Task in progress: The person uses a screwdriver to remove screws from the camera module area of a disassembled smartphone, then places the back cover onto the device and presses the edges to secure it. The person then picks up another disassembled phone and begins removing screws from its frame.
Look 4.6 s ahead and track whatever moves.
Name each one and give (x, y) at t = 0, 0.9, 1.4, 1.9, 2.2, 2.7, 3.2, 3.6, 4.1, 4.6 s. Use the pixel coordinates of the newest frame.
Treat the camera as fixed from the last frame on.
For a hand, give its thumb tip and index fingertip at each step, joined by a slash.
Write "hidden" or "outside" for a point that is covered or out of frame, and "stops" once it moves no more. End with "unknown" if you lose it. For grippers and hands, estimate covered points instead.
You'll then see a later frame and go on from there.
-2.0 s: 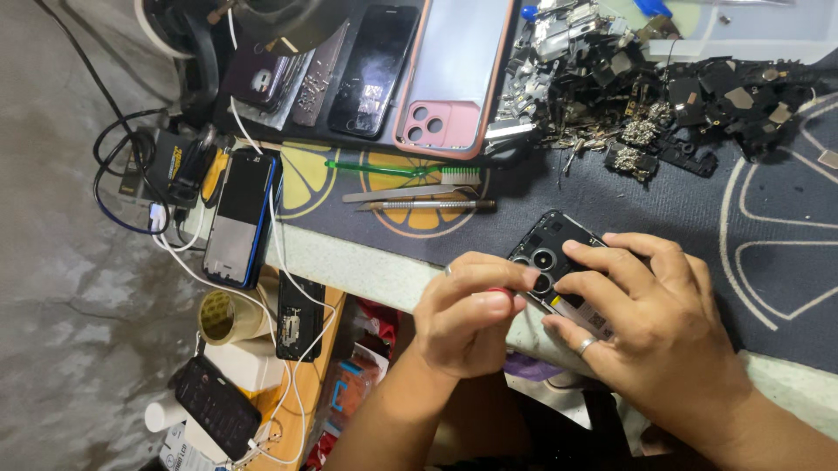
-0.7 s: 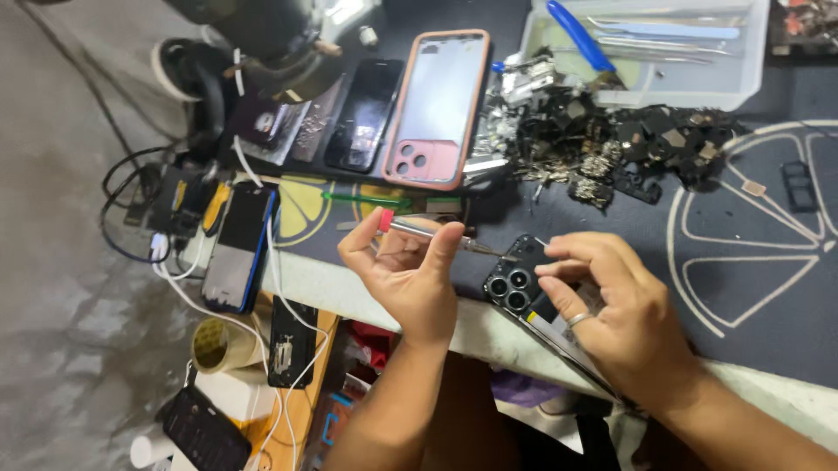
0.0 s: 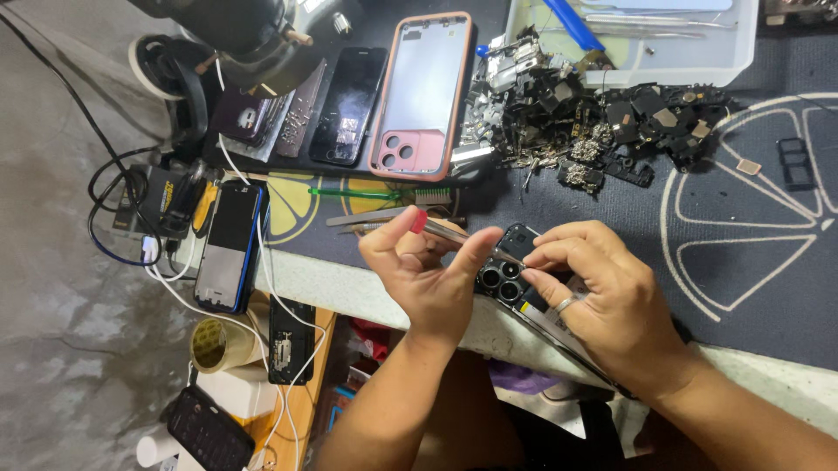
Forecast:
red-capped precision screwdriver: (458, 238) (499, 260) (497, 260) (470, 260) (475, 262) (477, 264) (470, 260) (425, 263) (455, 317) (463, 309)
opened black smartphone with exposed battery: (547, 304) (562, 308) (557, 308) (569, 312) (570, 312) (566, 312) (565, 314) (553, 306) (540, 297) (540, 295)
left hand: (490, 237)/(417, 216) (515, 262)/(448, 246) (516, 265)/(453, 250) (472, 272)/(398, 256) (484, 275)/(405, 262) (490, 273)/(411, 264) (482, 272)/(408, 262) (437, 265)/(367, 254) (473, 320)/(424, 320) (481, 310)/(438, 308)
right hand: (531, 277)/(535, 263) (551, 277)/(556, 260) (551, 277)/(558, 262) (571, 256)/(568, 254) (568, 257)/(566, 252) (569, 260)/(567, 252) (563, 263)/(568, 250) (542, 293)/(550, 269) (521, 330)/(522, 287) (522, 328)/(523, 287)

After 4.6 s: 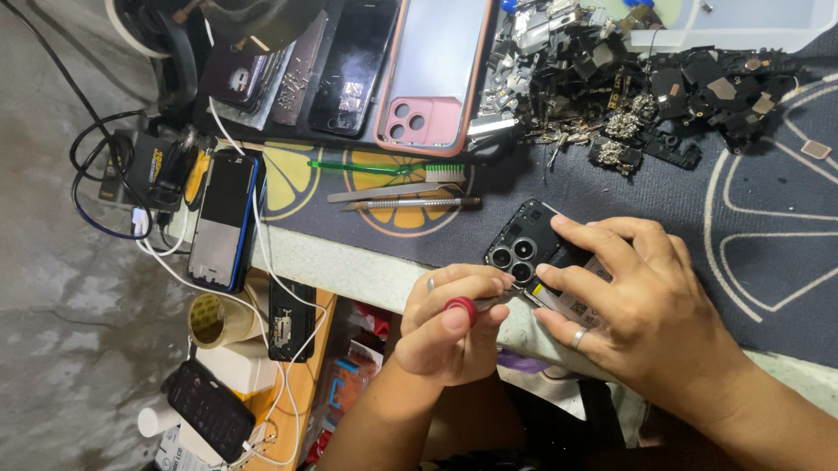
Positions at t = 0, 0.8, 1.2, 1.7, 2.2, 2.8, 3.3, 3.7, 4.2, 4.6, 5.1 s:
red-capped precision screwdriver: (484, 304) (477, 289) (496, 294) (506, 289) (512, 291) (517, 294) (515, 308) (523, 306) (521, 315) (519, 307) (430, 216)
opened black smartphone with exposed battery: (568, 281) (571, 282) (572, 281) (573, 278) (576, 278) (580, 278) (577, 280) (580, 283) (578, 287) (584, 293) (598, 296)
left hand: (503, 302)/(456, 305) (497, 290)/(447, 282) (513, 292)/(480, 294) (521, 288)/(509, 285) (534, 285)/(511, 290) (522, 294)/(511, 306) (526, 290)/(513, 306) (527, 301)/(516, 311) (550, 322)/(528, 324) (536, 302)/(518, 311) (540, 301)/(533, 306)
right hand: (546, 317)/(549, 272) (548, 317)/(548, 270) (547, 318)/(550, 274) (571, 333)/(541, 281) (606, 342)/(549, 285) (599, 334)/(545, 284) (598, 332)/(541, 280) (599, 333)/(548, 284) (602, 336)/(554, 288) (600, 339)/(560, 287) (609, 329)/(565, 280)

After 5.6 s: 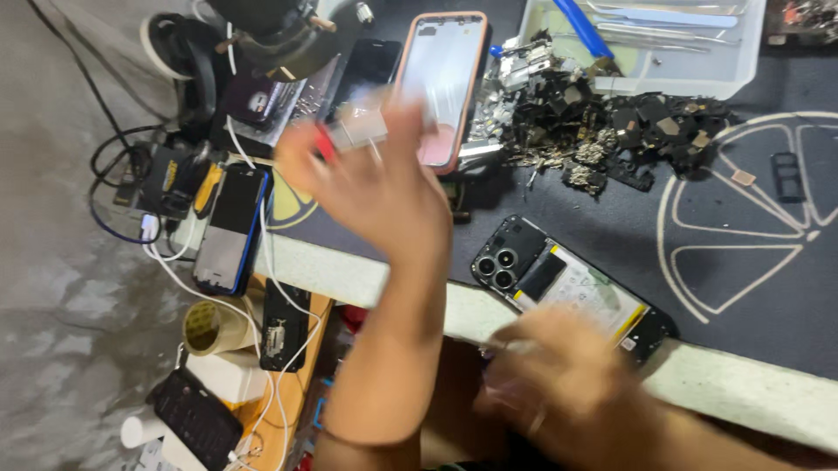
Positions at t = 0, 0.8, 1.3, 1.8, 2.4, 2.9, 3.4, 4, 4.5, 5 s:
red-capped precision screwdriver: (364, 133) hidden hidden hidden (382, 228) (393, 252) (414, 236) stops
opened black smartphone with exposed battery: (571, 292) (571, 292) (571, 292) (571, 292) (527, 282) (522, 326) (479, 276) (486, 252) (482, 256) (483, 263)
right hand: (485, 399)/(497, 365) (441, 447)/(438, 394) (451, 452)/(450, 403) outside/(436, 419) (511, 318)/(541, 219) (512, 279)/(509, 256) (500, 250)/(500, 218) (515, 250)/(500, 223) (507, 262)/(496, 229) (509, 272)/(500, 230)

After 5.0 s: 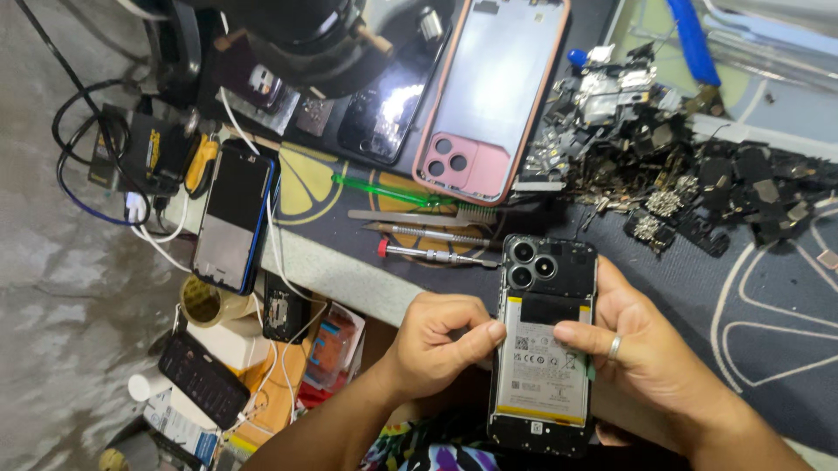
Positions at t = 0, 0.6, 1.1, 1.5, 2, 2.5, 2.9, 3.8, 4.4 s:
opened black smartphone with exposed battery: (543, 348) (536, 331) (535, 333) (543, 355) (531, 346) (528, 340) (530, 336) (519, 338) (481, 330)
left hand: (497, 329)/(488, 347) (492, 317)/(482, 338) (494, 330)/(489, 328) (489, 335)/(500, 317) (458, 233)/(476, 209) (470, 220)/(474, 211) (466, 203)/(471, 195) (469, 206)/(471, 189) (448, 209)/(458, 188)
right hand: (556, 327)/(540, 256) (563, 340)/(543, 264) (563, 336)/(542, 259) (604, 340)/(561, 280) (597, 312)/(568, 283) (586, 309)/(558, 273) (587, 305)/(559, 274) (577, 305)/(550, 272) (497, 299)/(500, 212)

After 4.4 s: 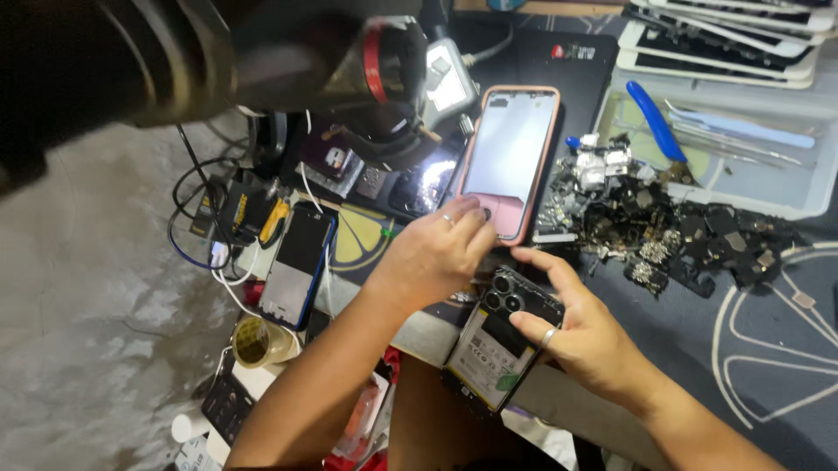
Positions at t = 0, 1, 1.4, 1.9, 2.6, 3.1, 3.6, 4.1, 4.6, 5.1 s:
opened black smartphone with exposed battery: (503, 341) (468, 343) (461, 342) (488, 320) (644, 391) (671, 384) (674, 364) (666, 357) (665, 360) (662, 365)
light blue phone back cover: (509, 162) (502, 156) (497, 171) (503, 204) (581, 386) (611, 376) (613, 379) (606, 378) stops
pink phone case: (508, 165) (508, 165) (508, 165) (508, 165) (508, 165) (508, 165) (527, 165) (541, 135) (583, 112) (583, 112)
left hand: (476, 243)/(484, 226) (483, 231)/(482, 218) (487, 253)/(500, 226) (460, 329)/(460, 305) (574, 296)/(610, 275) (601, 282)/(612, 261) (493, 248)/(504, 224) (493, 212)/(501, 198) (602, 20)/(597, 24) (590, 26)/(588, 28)
right hand: (516, 321)/(517, 250) (477, 297)/(480, 234) (478, 290)/(485, 237) (504, 300)/(507, 252) (661, 333)/(626, 299) (631, 354)/(629, 312) (631, 353)/(623, 314) (624, 353)/(613, 316) (617, 357)/(611, 314) (617, 359)/(610, 315)

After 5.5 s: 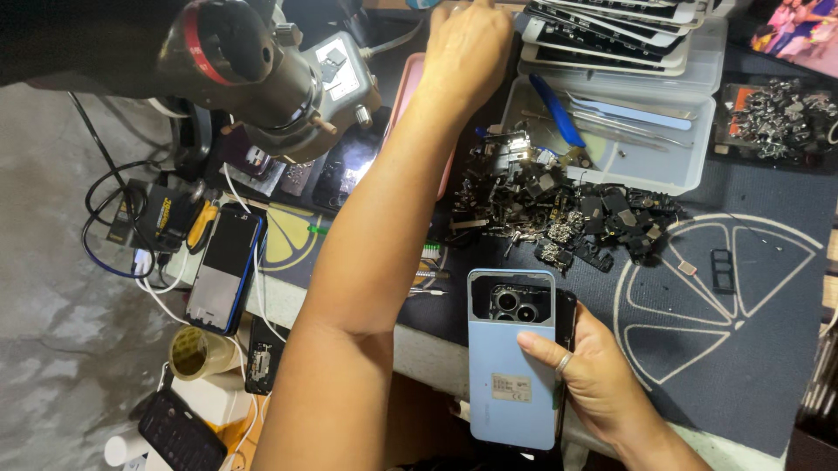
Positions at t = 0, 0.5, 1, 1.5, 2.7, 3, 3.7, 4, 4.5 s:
opened black smartphone with exposed battery: (564, 338) (564, 341) (564, 341) (564, 341) (559, 342) (564, 339) (564, 336) (570, 337) (587, 332)
light blue phone back cover: (512, 358) (513, 363) (513, 359) (511, 359) (511, 360) (514, 358) (513, 353) (519, 357) (535, 326)
pink phone case: (407, 97) (407, 97) (407, 97) (407, 97) (407, 97) (407, 97) (422, 127) (426, 107) (441, 112)
left hand: (494, 34)/(499, 29) (667, 133)/(679, 135) (646, 129)/(641, 132) (626, 125)/(628, 118) (678, 113)/(679, 112) (618, 134)/(626, 112) (405, 221)/(412, 209) (416, 210)/(419, 196) (525, 433)/(475, 342)
right hand: (525, 338)/(521, 299) (525, 340)/(524, 309) (527, 339)/(525, 309) (525, 340)/(521, 312) (523, 340)/(518, 315) (524, 339)/(520, 311) (526, 333)/(521, 303) (532, 332)/(527, 301) (548, 322)/(550, 288)

